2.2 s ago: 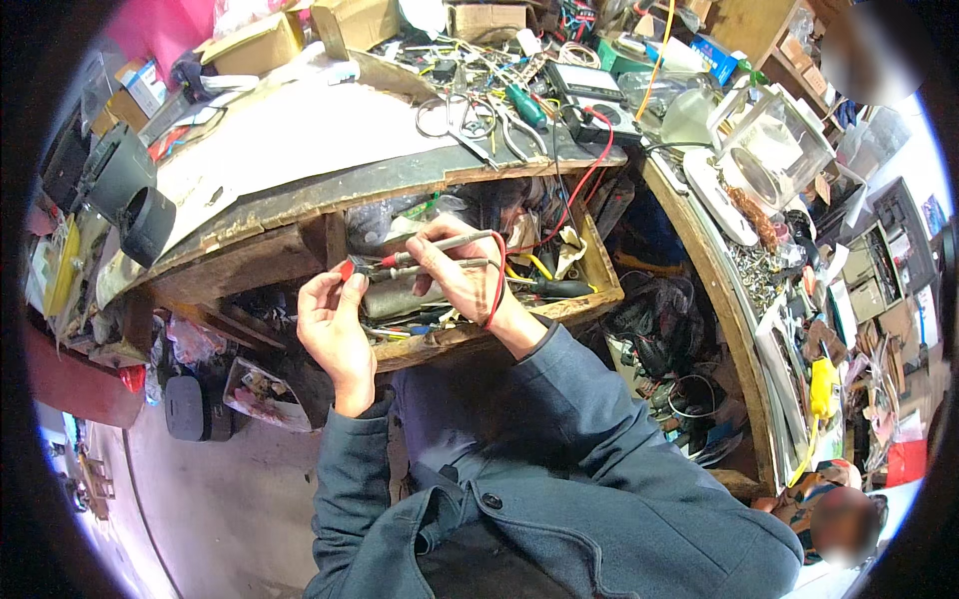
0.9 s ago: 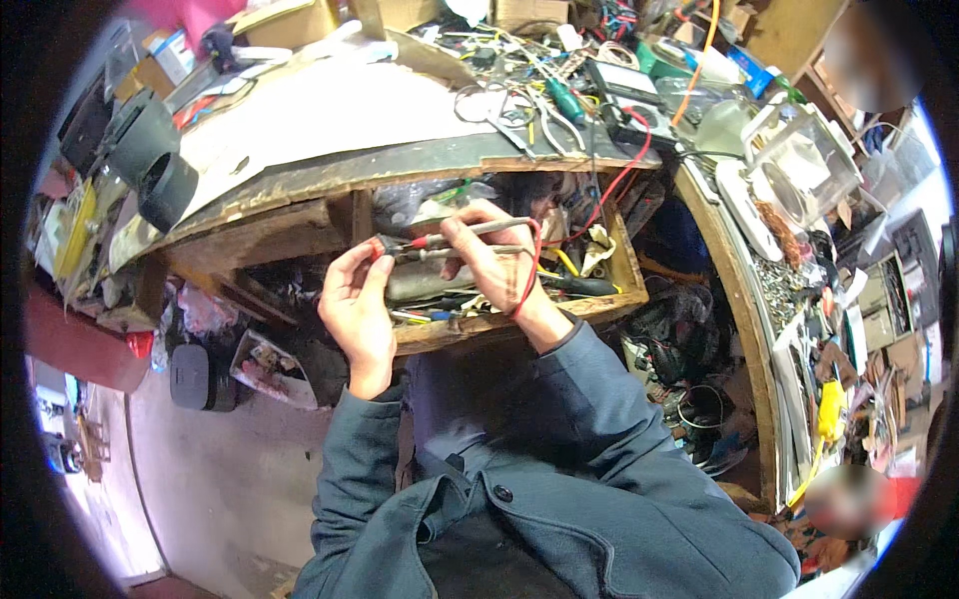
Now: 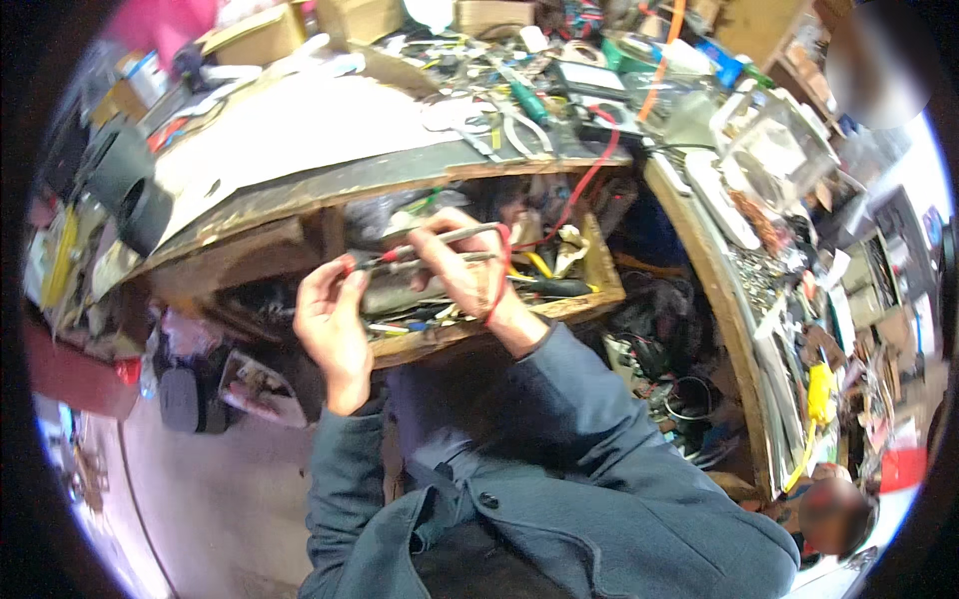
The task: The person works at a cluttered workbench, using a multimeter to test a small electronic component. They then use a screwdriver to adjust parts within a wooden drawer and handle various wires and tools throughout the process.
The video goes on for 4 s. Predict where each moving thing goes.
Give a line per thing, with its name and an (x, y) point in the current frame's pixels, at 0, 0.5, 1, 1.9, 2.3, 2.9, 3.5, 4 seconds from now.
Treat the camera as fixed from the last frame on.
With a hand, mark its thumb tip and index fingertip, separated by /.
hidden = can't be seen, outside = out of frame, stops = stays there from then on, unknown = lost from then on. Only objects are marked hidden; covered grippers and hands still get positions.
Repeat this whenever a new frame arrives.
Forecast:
small red and black rocker switch: (354, 264) (358, 262) (356, 262) (352, 262) (334, 273) (325, 236) (480, 38) hidden
pair of multimeter test probes: (432, 249) (432, 252) (435, 250) (432, 249) (416, 241) (382, 248) hidden hidden
left hand: (355, 276)/(342, 262) (355, 275)/(345, 260) (352, 272)/(343, 264) (353, 272)/(341, 261) (320, 273)/(316, 252) (315, 231)/(313, 221) (483, 42)/(479, 38) (498, 49)/(505, 40)
right hand: (418, 235)/(415, 242) (416, 236)/(412, 246) (417, 235)/(412, 242) (410, 243)/(410, 252) (382, 251)/(395, 245) (355, 267)/(369, 269) (352, 298)/(349, 285) (354, 306)/(339, 283)

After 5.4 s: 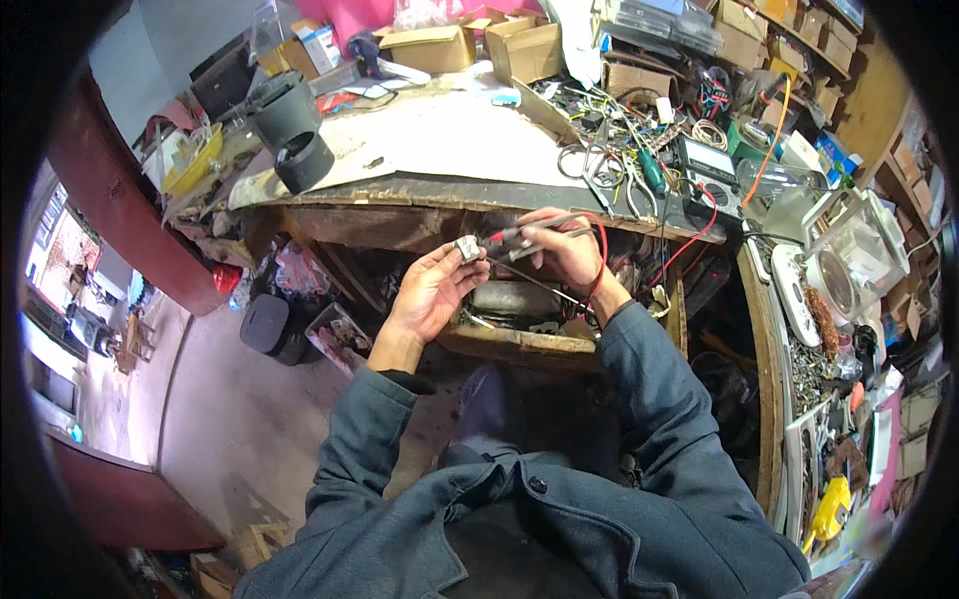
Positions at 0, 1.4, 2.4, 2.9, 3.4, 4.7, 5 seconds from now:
small white square switch: (468, 249) (483, 262) (490, 264) stops
pair of multimeter test probes: (536, 235) (533, 259) (541, 258) stops
left hand: (455, 249)/(473, 241) (472, 261)/(490, 249) (478, 262)/(489, 257) (479, 263)/(487, 249) (474, 262)/(483, 251) (484, 269)/(486, 250) (489, 275)/(486, 249)
right hand: (528, 229)/(520, 223) (543, 240)/(534, 246) (542, 243)/(536, 248) (540, 244)/(533, 250) (539, 245)/(532, 250) (547, 241)/(538, 249) (552, 239)/(539, 246)

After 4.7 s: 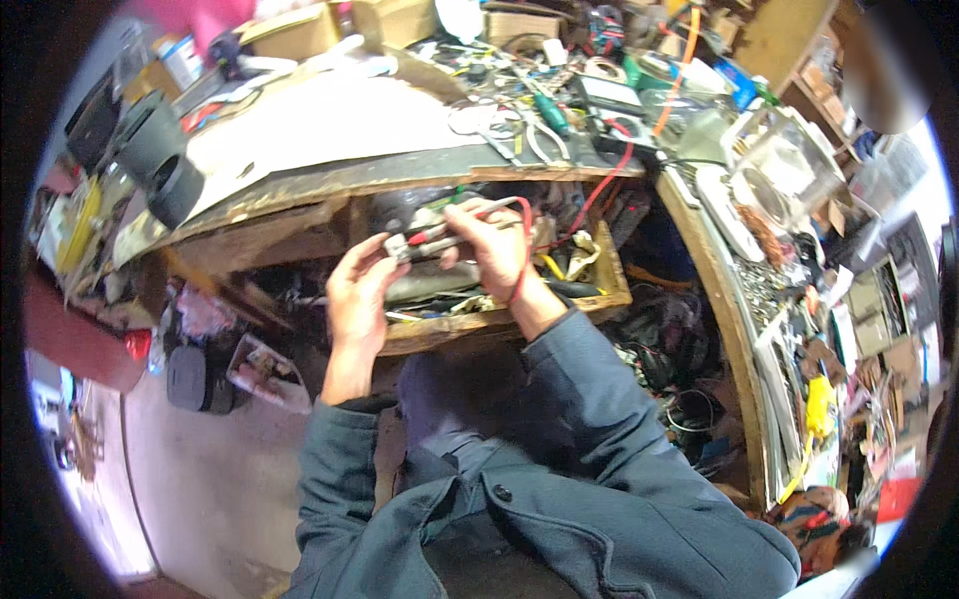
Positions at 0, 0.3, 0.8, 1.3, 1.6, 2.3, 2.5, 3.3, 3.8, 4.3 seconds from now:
pair of multimeter test probes: (456, 231) (451, 231) (454, 233) (448, 235) (451, 234) (445, 233) (444, 234) (462, 227) (448, 247) (442, 252)
left hand: (388, 258)/(385, 236) (395, 263)/(385, 234) (395, 259)/(387, 234) (379, 259)/(378, 238) (379, 259)/(375, 239) (370, 254)/(372, 241) (369, 254)/(372, 241) (368, 252)/(362, 230) (393, 266)/(382, 237) (397, 276)/(387, 244)
right hand: (452, 210)/(443, 221) (457, 206)/(444, 217) (455, 208)/(450, 217) (445, 215)/(438, 224) (443, 214)/(438, 225) (441, 217)/(436, 226) (441, 217)/(437, 228) (457, 207)/(446, 217) (411, 264)/(411, 251) (407, 274)/(407, 248)

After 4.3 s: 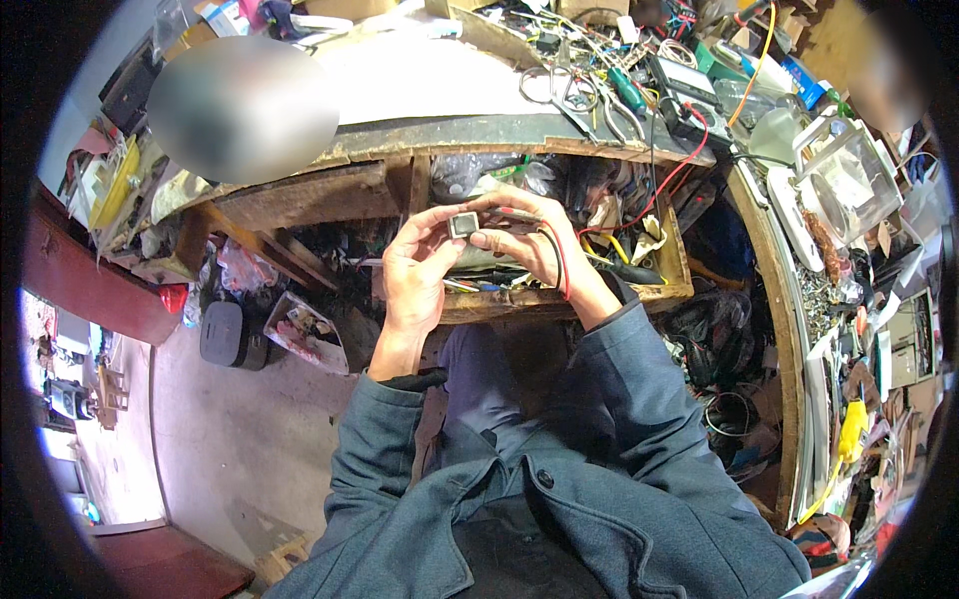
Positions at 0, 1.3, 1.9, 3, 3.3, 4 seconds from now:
pair of multimeter test probes: (512, 222) (513, 224) (527, 206) hidden hidden hidden
right hand: (473, 241)/(475, 215) (481, 236)/(472, 216) (514, 207)/(510, 187) (484, 230)/(481, 213) (482, 239)/(479, 220) (486, 241)/(477, 226)

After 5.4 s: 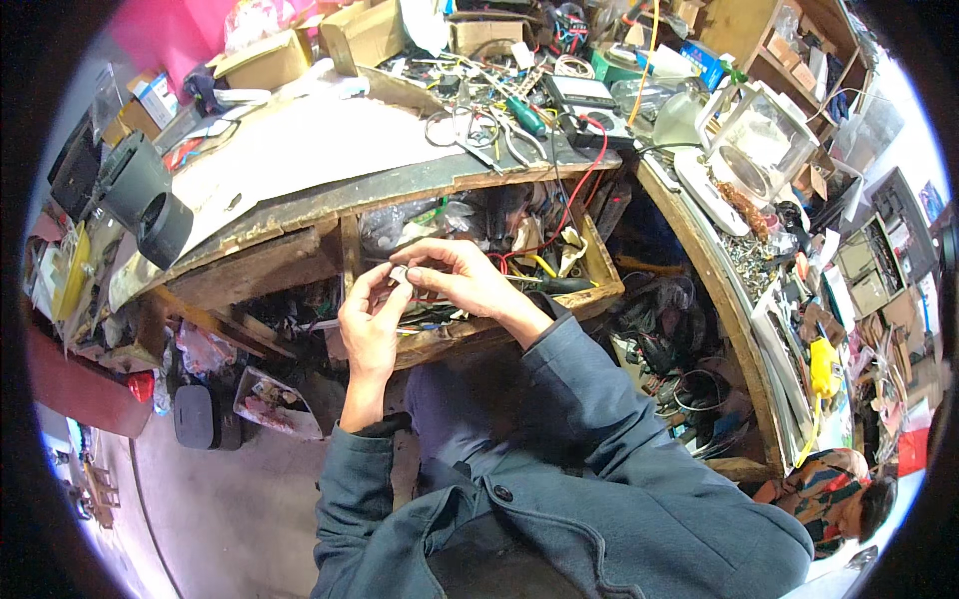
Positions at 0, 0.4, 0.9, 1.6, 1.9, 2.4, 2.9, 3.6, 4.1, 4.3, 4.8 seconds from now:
clear plastic switch cover: hidden (406, 276) (405, 277) (409, 276) (416, 262) (484, 134) (528, 29) hidden hidden hidden hidden
left hand: (404, 285)/(394, 265) (401, 286)/(389, 261) (392, 282)/(404, 274) (394, 281)/(406, 277) (398, 278)/(399, 262) (461, 302)/(451, 295) (465, 306)/(451, 307) (460, 307)/(448, 308) stops
right hand: (410, 275)/(395, 264) (411, 283)/(403, 266) (409, 276)/(420, 286) (408, 274)/(423, 287) (417, 266)/(425, 258) (484, 142)/(486, 129) (527, 32)/(537, 25) (534, 56)/(526, 51) (554, 47)/(543, 42) (555, 48)/(544, 43) (553, 55)/(539, 49)

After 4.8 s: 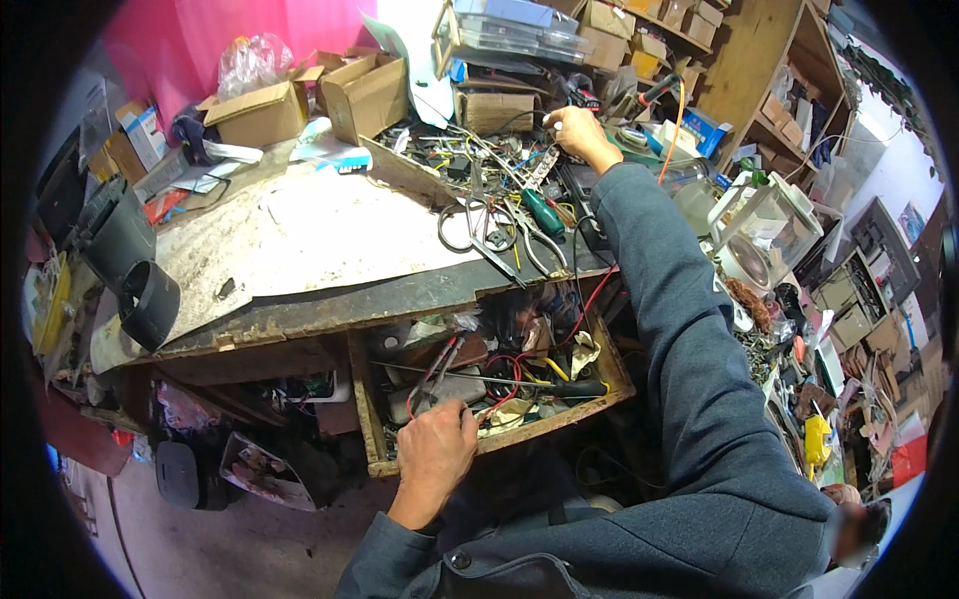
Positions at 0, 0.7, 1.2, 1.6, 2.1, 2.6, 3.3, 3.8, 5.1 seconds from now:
thin wire with red sleeve: hidden hidden hidden hidden (541, 137) (593, 176) (561, 177) hidden hidden
right hand: (561, 132)/(547, 123) (545, 143)/(541, 137) (537, 151)/(551, 130) (538, 138)/(551, 129) (549, 148)/(553, 142) (609, 189)/(620, 194) (568, 189)/(585, 195) (555, 192)/(555, 185) (534, 204)/(536, 200)

